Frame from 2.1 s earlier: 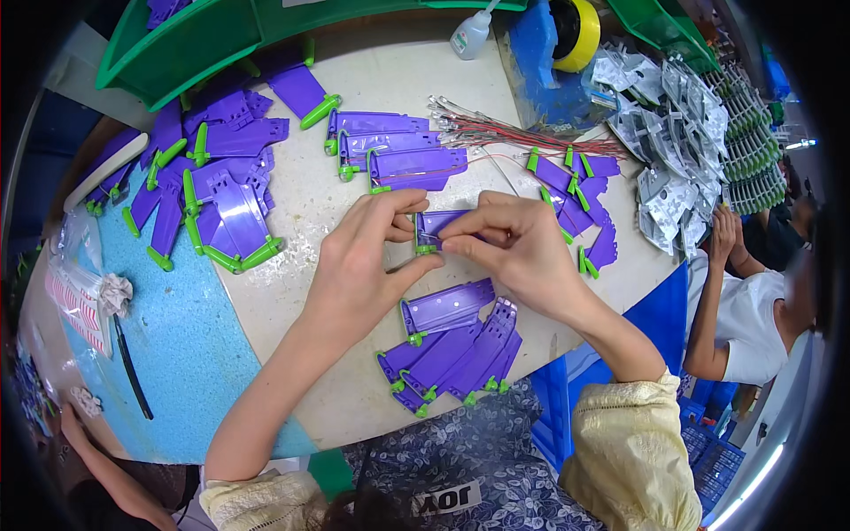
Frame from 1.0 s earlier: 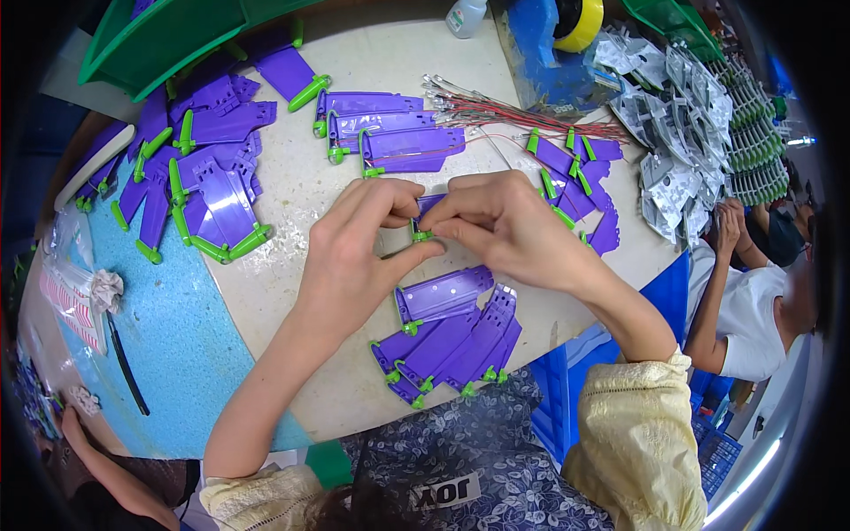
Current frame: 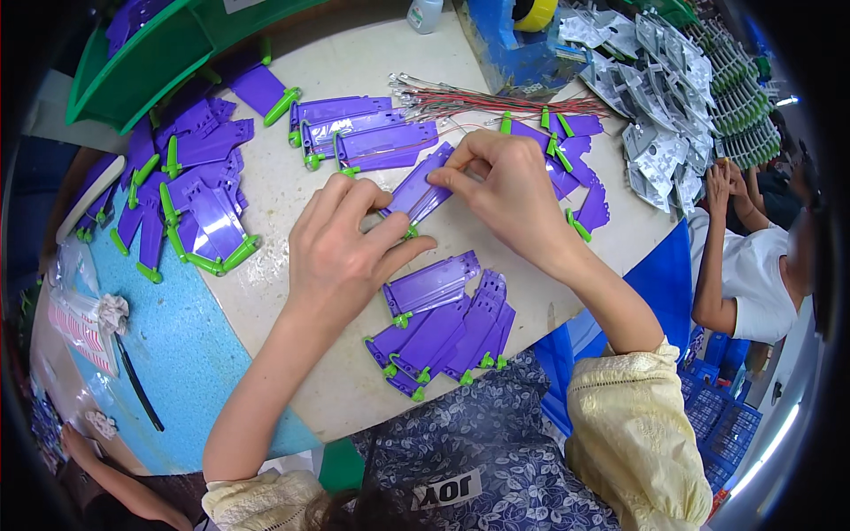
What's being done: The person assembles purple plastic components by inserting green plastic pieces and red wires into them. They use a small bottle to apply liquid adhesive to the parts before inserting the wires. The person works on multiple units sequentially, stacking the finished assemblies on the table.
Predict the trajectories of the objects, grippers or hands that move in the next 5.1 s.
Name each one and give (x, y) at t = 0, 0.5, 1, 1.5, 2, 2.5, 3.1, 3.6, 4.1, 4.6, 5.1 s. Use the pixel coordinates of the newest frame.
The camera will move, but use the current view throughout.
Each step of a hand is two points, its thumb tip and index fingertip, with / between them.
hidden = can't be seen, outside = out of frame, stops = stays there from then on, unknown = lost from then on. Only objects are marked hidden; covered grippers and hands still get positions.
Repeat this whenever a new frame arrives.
purple plastic wing with green tip: (420, 192) (428, 183) (426, 178) (417, 179) (395, 147) stops
purple plastic wing with green tip: (432, 283) (432, 283) (432, 283) (432, 283) (420, 235) (425, 222) (418, 219) (416, 215) (431, 190) (429, 187) (427, 180)
thin red LED wire: (428, 194) (465, 152) (463, 152) (452, 155) (445, 136) stops
thin red LED wire: hidden hidden hidden hidden hidden (515, 310) (529, 304) (530, 309) (443, 184) (456, 143) (456, 141)
left hand: (418, 248)/(396, 225) (424, 251)/(392, 232) (422, 232)/(418, 157) (409, 229)/(414, 197) (407, 280)/(410, 246) (412, 252)/(398, 198) (414, 253)/(397, 202) (418, 249)/(395, 212) (420, 256)/(400, 232) (421, 255)/(383, 240) (418, 240)/(418, 189)
right hand: (437, 178)/(454, 176) (559, 36)/(554, 52) (466, 213)/(447, 208) (441, 76)/(441, 69) (457, 227)/(456, 217) (423, 239)/(424, 227) (426, 239)/(416, 232) (421, 236)/(411, 229) (459, 172)/(455, 159) (567, 69)/(565, 88) (435, 228)/(418, 207)

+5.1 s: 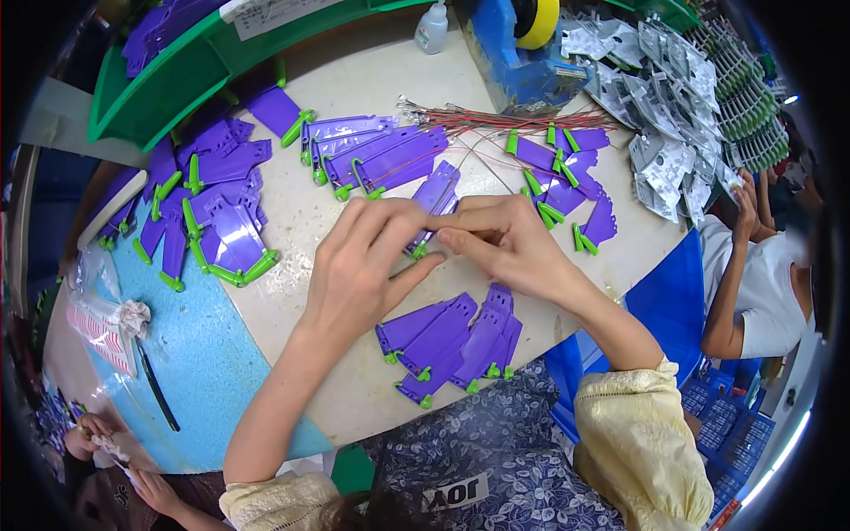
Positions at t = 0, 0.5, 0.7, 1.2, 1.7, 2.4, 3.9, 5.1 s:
purple plastic wing with green tip: (434, 199) (398, 232) (424, 201) (369, 197) stops
purple plastic wing with green tip: (410, 327) (410, 327) (410, 327) (407, 254) (427, 240) (427, 235) (437, 214) (401, 196)
purple plastic wing with green tip: (437, 333) (437, 333) (437, 333) (437, 333) (437, 333) (437, 333) (437, 333) (414, 281)
thin red LED wire: (464, 159) (467, 165) (468, 168) (428, 173) (428, 173) (428, 173) hidden hidden
thin red LED wire: hidden hidden hidden hidden (498, 181) (499, 182) (465, 167) (448, 164)
left hand: (428, 255)/(427, 207) (427, 260)/(405, 203) (402, 234)/(392, 193) (399, 306)/(394, 269) (429, 269)/(410, 214) (425, 270)/(409, 249) (436, 267)/(432, 197) (423, 295)/(417, 243)
right hand: (444, 243)/(428, 223) (404, 240)/(426, 237) (429, 80)/(444, 82) (459, 215)/(453, 204) (442, 262)/(438, 256) (439, 260)/(427, 251) (464, 249)/(446, 236) (427, 268)/(426, 259)

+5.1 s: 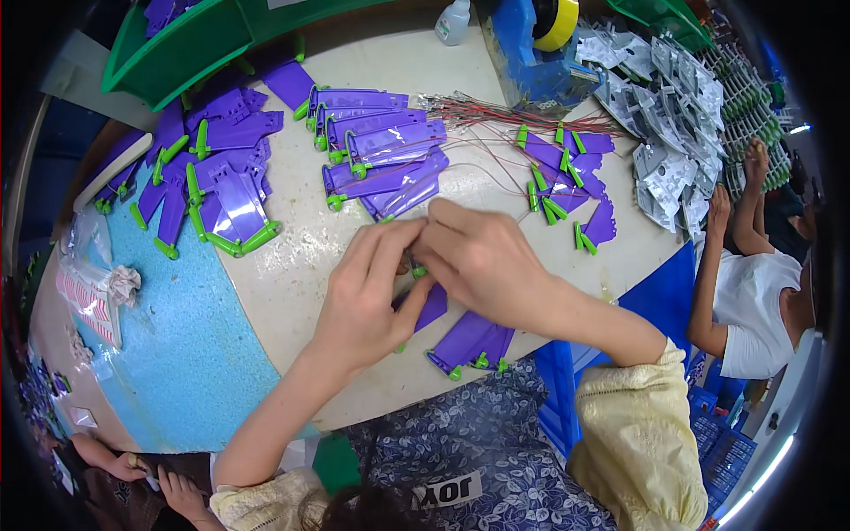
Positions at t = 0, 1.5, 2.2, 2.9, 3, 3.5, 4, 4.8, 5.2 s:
purple plastic wing with green tip: (416, 263) (440, 211) (443, 207) (417, 232) (417, 204) (423, 182) stops
purple plastic wing with green tip: (428, 309) (428, 309) (428, 309) (428, 309) (428, 309) (429, 244) (435, 250) (455, 229) (459, 223)
thin red LED wire: (505, 189) (480, 184) (481, 177) (463, 174) (461, 173) (467, 166) stops
thin red LED wire: hidden hidden hidden hidden hidden hidden hidden (465, 222) (494, 209)
left hand: (422, 281)/(422, 226) (432, 267)/(413, 251) (435, 261)/(443, 186) (424, 256)/(409, 207) (405, 240)/(395, 202) (417, 287)/(420, 242) (436, 277)/(422, 217) (447, 284)/(424, 264) (448, 281)/(426, 268)
right hand: (429, 253)/(429, 244) (585, 63)/(583, 68) (447, 255)/(431, 236) (426, 213)/(434, 212) (457, 88)/(467, 87) (480, 219)/(470, 199) (446, 272)/(440, 267) (471, 225)/(477, 221) (575, 98)/(585, 89)

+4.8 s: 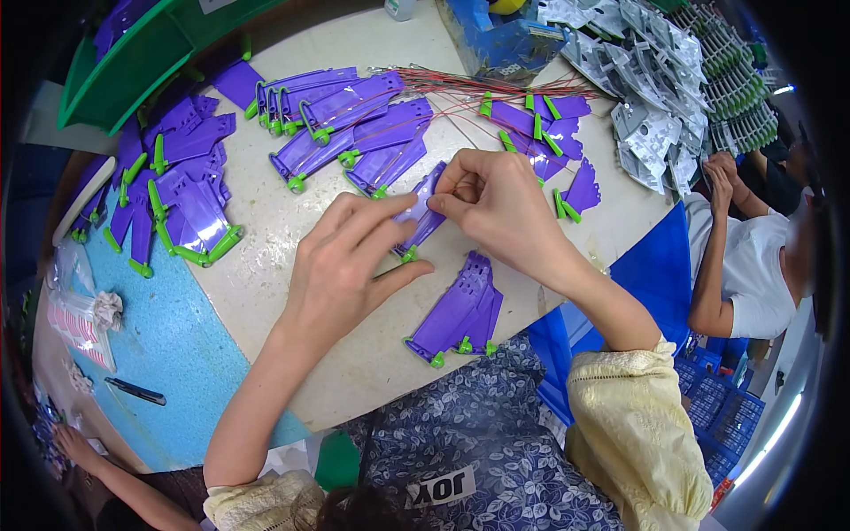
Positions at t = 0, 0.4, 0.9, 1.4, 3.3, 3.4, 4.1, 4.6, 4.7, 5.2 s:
purple plastic wing with green tip: (388, 163) (388, 163) (388, 163) (388, 163) (345, 154) stops
purple plastic wing with green tip: (422, 210) (426, 203) (425, 206) (418, 205) (339, 193) (320, 197) stops
purple plastic wing with green tip: (452, 308) (452, 308) (452, 308) (452, 308) (452, 308) (452, 308) (396, 231) (396, 234) (395, 233) (401, 208)
thin red LED wire: (433, 202) (460, 185) (456, 184) (451, 183) (399, 183) (392, 178) (392, 178) (392, 178) (392, 178) hidden
left hand: (422, 268)/(395, 250) (423, 265)/(398, 254) (417, 266)/(416, 211) (415, 260)/(414, 231) (349, 231)/(360, 194) (364, 254)/(375, 218) (400, 261)/(377, 199) (404, 264)/(377, 211) (405, 263)/(380, 214) (407, 268)/(380, 253)
right hand: (441, 203)/(448, 199) (538, 56)/(549, 46) (535, 72)/(542, 91) (450, 213)/(438, 201) (386, 73)/(391, 73) (386, 70)/(390, 69) (407, 243)/(405, 230) (407, 259)/(394, 247) (402, 258)/(391, 249) (424, 203)/(425, 198)

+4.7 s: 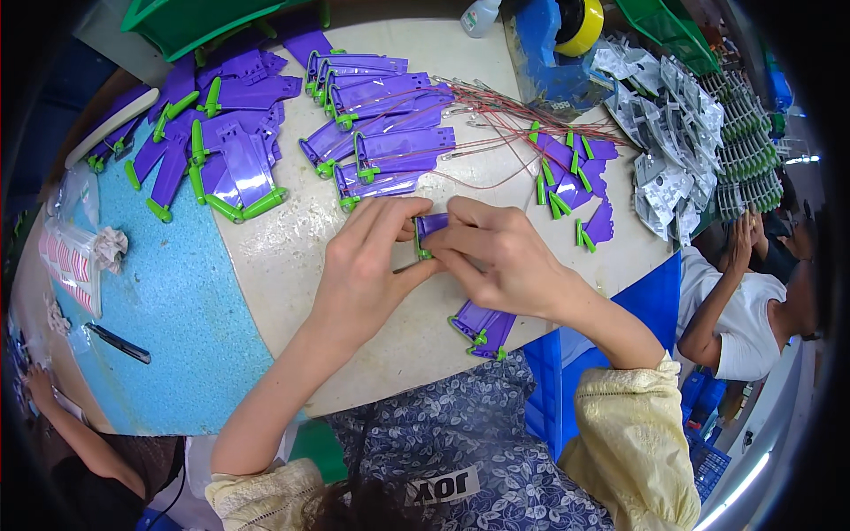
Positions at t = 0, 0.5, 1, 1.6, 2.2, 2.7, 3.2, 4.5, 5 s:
purple plastic wing with green tip: (434, 228) (444, 206) (447, 202) (454, 200) (458, 200) (452, 195) (444, 163) stops
purple plastic wing with green tip: (475, 316) (475, 316) (475, 316) (475, 316) (475, 316) (475, 316) (445, 243) (463, 237) (461, 240)
thin red LED wire: hidden (455, 204) (456, 212) (502, 174) (498, 177) (493, 175) (482, 169) stops
thin red LED wire: hidden hidden hidden hidden hidden hidden (468, 239) (476, 218) (466, 241)
left hand: (433, 260)/(424, 208) (434, 265)/(414, 246) (435, 258)/(414, 242) (437, 262)/(416, 244) (443, 251)/(448, 176) (427, 240)/(451, 191) (434, 280)/(431, 242) (434, 270)/(423, 253) (435, 268)/(428, 237)
right hand: (435, 254)/(426, 243) (462, 207)/(463, 203) (457, 205)/(462, 203) (597, 60)/(592, 75) (468, 238)/(449, 223) (490, 124)/(493, 120) (473, 246)/(479, 245) (492, 218)/(495, 210) (472, 248)/(469, 210)

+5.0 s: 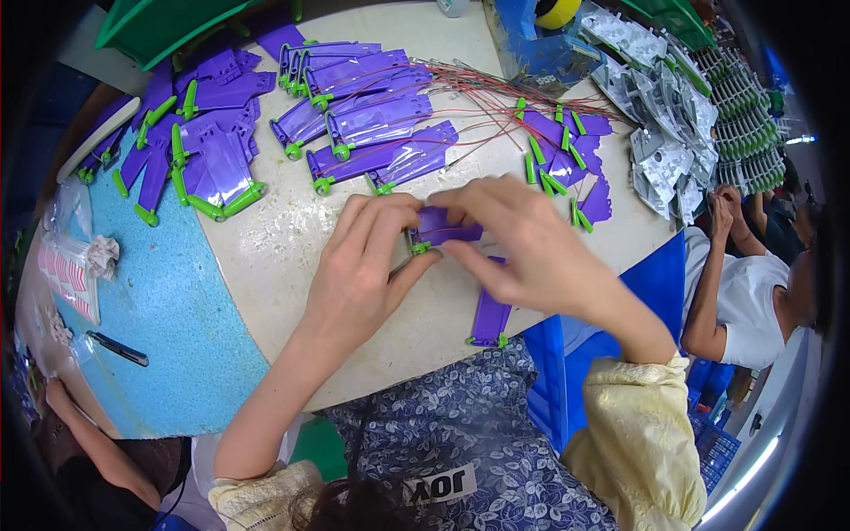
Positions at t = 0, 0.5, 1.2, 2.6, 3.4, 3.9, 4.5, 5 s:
purple plastic wing with green tip: (446, 226) (428, 222) (447, 201) (433, 201) (405, 184) stops
purple plastic wing with green tip: (491, 309) (491, 309) (491, 309) (491, 309) (408, 252) (425, 235) (442, 217) (430, 211)
thin red LED wire: (452, 227) (467, 200) (487, 166) (449, 196) (460, 176) stops
thin red LED wire: hidden hidden hidden hidden hidden (424, 255) (452, 217) (478, 175)
left hand: (423, 257)/(411, 225) (422, 259)/(403, 228) (429, 262)/(415, 241) (430, 254)/(441, 210) (409, 275)/(400, 216) (423, 276)/(408, 229) (422, 276)/(408, 255) (426, 276)/(396, 261)
right hand: (457, 233)/(451, 194) (433, 251)/(423, 243) (526, 128)/(533, 112) (455, 156)/(450, 144) (418, 241)/(416, 234) (432, 263)/(422, 253) (464, 211)/(467, 197) (581, 54)/(570, 72)

